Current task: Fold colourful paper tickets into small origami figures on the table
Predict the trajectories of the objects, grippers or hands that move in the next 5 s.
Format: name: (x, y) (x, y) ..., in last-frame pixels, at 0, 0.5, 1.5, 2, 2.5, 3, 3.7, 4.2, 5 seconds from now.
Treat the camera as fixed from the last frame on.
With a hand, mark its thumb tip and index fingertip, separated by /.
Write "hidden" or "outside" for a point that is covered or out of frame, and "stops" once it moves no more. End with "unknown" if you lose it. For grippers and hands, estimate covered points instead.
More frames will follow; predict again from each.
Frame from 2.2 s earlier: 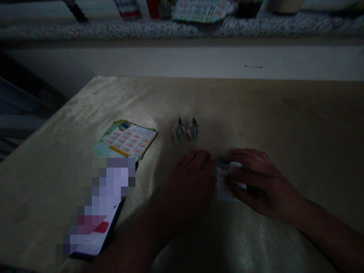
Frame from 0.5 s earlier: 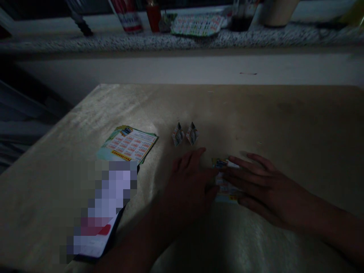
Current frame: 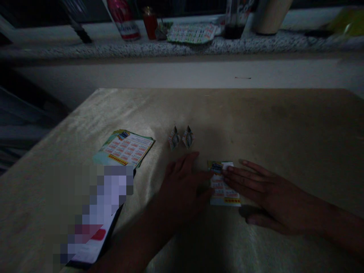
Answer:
colourful printed paper ticket: (223, 184) (224, 184) (223, 183) (223, 182) (232, 175) (232, 194) (233, 197) (218, 186) (214, 188)
left hand: (209, 190)/(214, 174) (209, 189)/(213, 174) (208, 189)/(213, 173) (218, 202)/(222, 178) (217, 186)/(227, 181) (230, 184)/(229, 183) (226, 179)/(225, 189) (213, 171)/(213, 180) (205, 173)/(205, 178)
right hand: (245, 219)/(225, 181) (245, 185)/(232, 180) (239, 202)/(230, 170) (236, 200)/(229, 166) (243, 177)/(235, 172) (240, 183)/(242, 190) (241, 185)/(245, 195) (238, 180)/(236, 165) (229, 206)/(215, 189)

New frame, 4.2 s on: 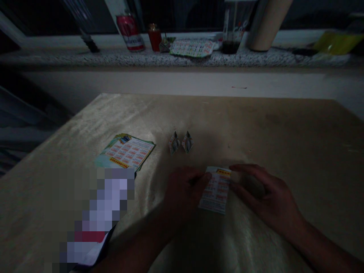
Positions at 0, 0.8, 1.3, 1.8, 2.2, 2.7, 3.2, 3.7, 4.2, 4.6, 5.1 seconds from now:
colourful printed paper ticket: (216, 190) (212, 191) (212, 191) (216, 190) (215, 188) (216, 189) (216, 190) (216, 190) (213, 190) (211, 179) (214, 182)
left hand: (211, 174)/(210, 183) (203, 177)/(204, 182) (203, 176)/(205, 170) (216, 187)/(214, 181) (221, 196)/(216, 180) (222, 198)/(216, 180) (212, 189)/(215, 180) (211, 189)/(214, 178) (221, 213)/(214, 178) (216, 197)/(213, 190) (214, 188)/(211, 180)
right hand: (234, 184)/(232, 170) (226, 209)/(212, 192) (228, 210)/(214, 194) (222, 193)/(225, 198) (223, 189)/(227, 185) (223, 175)/(231, 168) (224, 178)/(220, 182) (223, 193)/(219, 177) (226, 215)/(217, 177) (226, 197)/(216, 183) (235, 183)/(233, 185)

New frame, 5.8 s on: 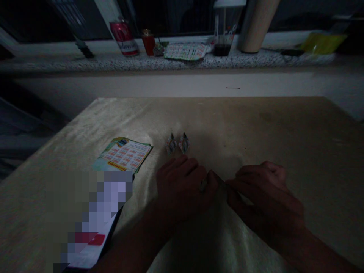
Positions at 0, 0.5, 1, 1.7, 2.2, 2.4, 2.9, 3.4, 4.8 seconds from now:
colourful printed paper ticket: (219, 180) (218, 176) (226, 182) (223, 181) (220, 181) (218, 179) (228, 187) (228, 180) (228, 179)
left hand: (211, 171)/(204, 183) (210, 180)/(209, 161) (218, 192)/(218, 199) (215, 176)/(211, 179) (208, 173)/(205, 177) (206, 172)/(203, 176) (211, 192)/(210, 172) (220, 206)/(215, 189) (209, 182)/(207, 174)
right hand: (229, 185)/(227, 188) (236, 183)/(235, 186) (234, 174)/(236, 179) (230, 176)/(235, 183) (238, 173)/(232, 167) (238, 181)/(234, 171) (241, 189)/(239, 178) (249, 202)/(242, 195) (238, 182)/(243, 176)

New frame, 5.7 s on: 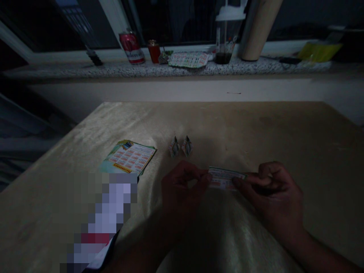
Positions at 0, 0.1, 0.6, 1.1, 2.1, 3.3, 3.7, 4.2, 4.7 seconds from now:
colourful printed paper ticket: (225, 179) (225, 180) (235, 201) (234, 194) (232, 196) (225, 205) (222, 211) (222, 216) (219, 215)
left hand: (209, 176)/(202, 179) (211, 176)/(204, 172) (226, 199)/(228, 197) (225, 198)/(226, 199) (225, 199)/(226, 199) (222, 199)/(221, 199) (227, 198)/(227, 200) (226, 195)/(226, 196) (220, 186)/(218, 195)
right hand: (236, 179)/(260, 182) (235, 176)/(260, 179) (237, 200)/(227, 182) (235, 199)/(229, 193) (238, 197)/(234, 194) (238, 198)/(237, 206) (230, 199)/(232, 204) (230, 200)/(234, 214) (222, 196)/(228, 208)

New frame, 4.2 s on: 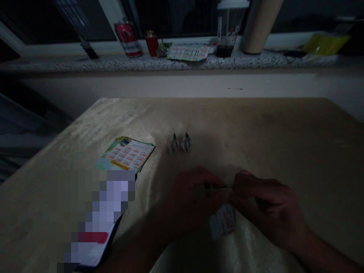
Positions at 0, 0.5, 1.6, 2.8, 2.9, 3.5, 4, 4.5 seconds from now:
colourful printed paper ticket: (222, 215) (219, 213) (214, 198) (223, 184) (225, 184) (228, 191) (231, 184) (231, 207)
left hand: (226, 194)/(226, 194) (220, 184)/(218, 193) (217, 176)/(212, 185) (214, 183)/(214, 183) (216, 186)/(218, 185) (220, 196)/(226, 197) (217, 195)/(227, 197) (228, 199)/(226, 201)
right hand: (230, 198)/(234, 212) (222, 194)/(228, 206) (220, 195)/(234, 217) (241, 184)/(237, 183) (239, 187)/(238, 181) (234, 191)/(233, 194) (241, 179)/(243, 183) (233, 200)/(236, 205)

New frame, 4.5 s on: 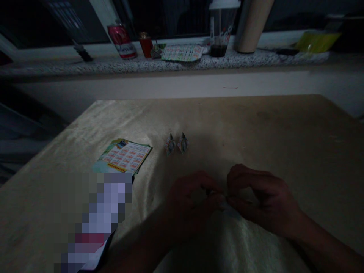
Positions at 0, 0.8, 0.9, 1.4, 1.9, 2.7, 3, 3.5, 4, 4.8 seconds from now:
colourful printed paper ticket: (227, 205) (225, 199) (225, 201) (223, 203) (224, 189) (227, 180) (221, 174) (217, 180) stops
left hand: (224, 198)/(223, 200) (220, 195)/(219, 195) (221, 198)/(218, 201) (220, 195)/(218, 199) (222, 210)/(216, 171) (219, 185)/(213, 171) (202, 178)/(198, 151) (205, 195)/(218, 193) (208, 199)/(221, 194) (207, 184)/(207, 185)
right hand: (229, 198)/(232, 203) (231, 195)/(228, 199) (232, 198)/(227, 203) (230, 200)/(231, 212) (229, 180)/(226, 177) (228, 190)/(228, 156) (237, 172)/(235, 153) (225, 178)/(220, 177) (225, 186)/(217, 176) (224, 187)/(217, 176)

